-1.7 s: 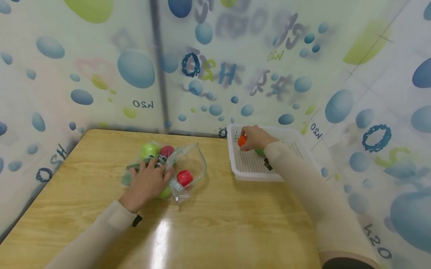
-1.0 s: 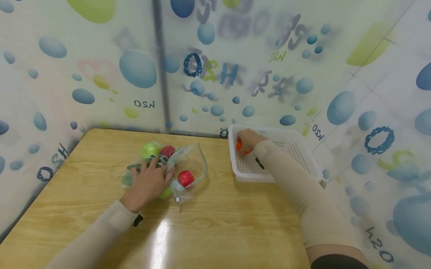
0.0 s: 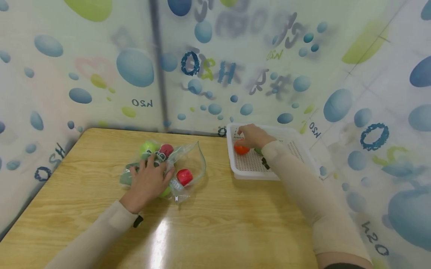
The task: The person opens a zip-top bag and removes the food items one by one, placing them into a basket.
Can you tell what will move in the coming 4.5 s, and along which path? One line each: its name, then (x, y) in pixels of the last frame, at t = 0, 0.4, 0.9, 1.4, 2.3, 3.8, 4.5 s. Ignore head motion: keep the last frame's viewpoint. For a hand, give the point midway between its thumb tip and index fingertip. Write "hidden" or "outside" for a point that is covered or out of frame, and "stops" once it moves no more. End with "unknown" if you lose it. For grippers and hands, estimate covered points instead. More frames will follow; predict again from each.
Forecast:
small red-and-yellow apple: (185, 176) (185, 176) (185, 176) (185, 176) (190, 178) (201, 165) (220, 152)
right hand: (233, 139) (229, 137) (210, 155) (186, 170) (183, 178) (193, 167) (213, 153)

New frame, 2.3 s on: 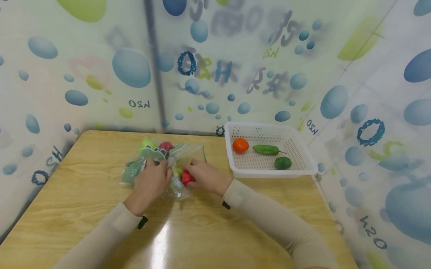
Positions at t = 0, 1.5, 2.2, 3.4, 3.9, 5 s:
small red-and-yellow apple: (189, 178) (199, 165) (218, 151) (261, 149) (266, 159) (261, 157)
right hand: (182, 178) (191, 166) (212, 152) (253, 149) (258, 160) (252, 154)

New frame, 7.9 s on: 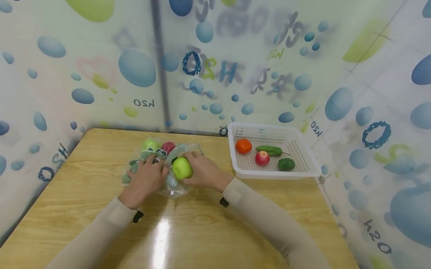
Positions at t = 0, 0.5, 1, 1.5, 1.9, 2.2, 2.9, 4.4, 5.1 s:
light green pear: (182, 168) (191, 161) (209, 151) (242, 146) (255, 149) (253, 155) (256, 160) hidden (260, 165)
left hand: (163, 164) (161, 159) (169, 162) (171, 167) (170, 168) (168, 171) (165, 165) (157, 166) (158, 164)
right hand: (178, 169) (186, 163) (204, 152) (236, 146) (248, 149) (247, 156) (250, 161) (213, 149) (171, 165)

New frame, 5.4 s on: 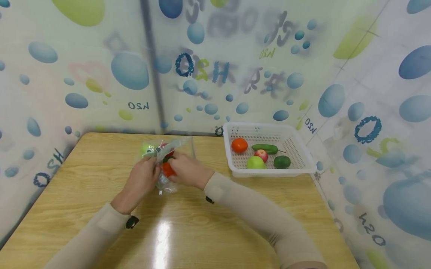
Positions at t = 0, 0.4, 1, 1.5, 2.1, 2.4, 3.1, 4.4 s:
orange round fruit: (168, 169) (169, 170) (169, 170) (169, 171) (170, 171) (172, 170) (182, 165) (238, 142)
right hand: (166, 171) (163, 172) (162, 172) (164, 172) (164, 172) (166, 171) (174, 167) (231, 145)

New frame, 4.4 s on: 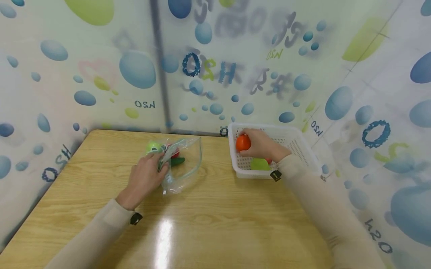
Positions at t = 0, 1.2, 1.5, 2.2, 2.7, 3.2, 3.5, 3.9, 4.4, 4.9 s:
orange round fruit: (243, 143) (244, 157) stops
dark red round fruit: (174, 152) (174, 152) (174, 152) (174, 152) (174, 152) (179, 159) (181, 160) (182, 162) (184, 163) (186, 163)
right hand: (236, 146) (240, 157) (239, 155) (218, 144) (183, 163) (179, 160) (176, 161) stops

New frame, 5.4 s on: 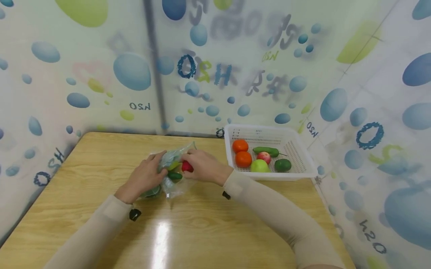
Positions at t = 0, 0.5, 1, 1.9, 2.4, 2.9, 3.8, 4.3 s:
dark red round fruit: (188, 166) (203, 160) (234, 140) (252, 143) stops
right hand: (179, 168) (194, 161) (226, 140) (246, 138) (237, 136) (204, 153) (171, 166) (168, 164)

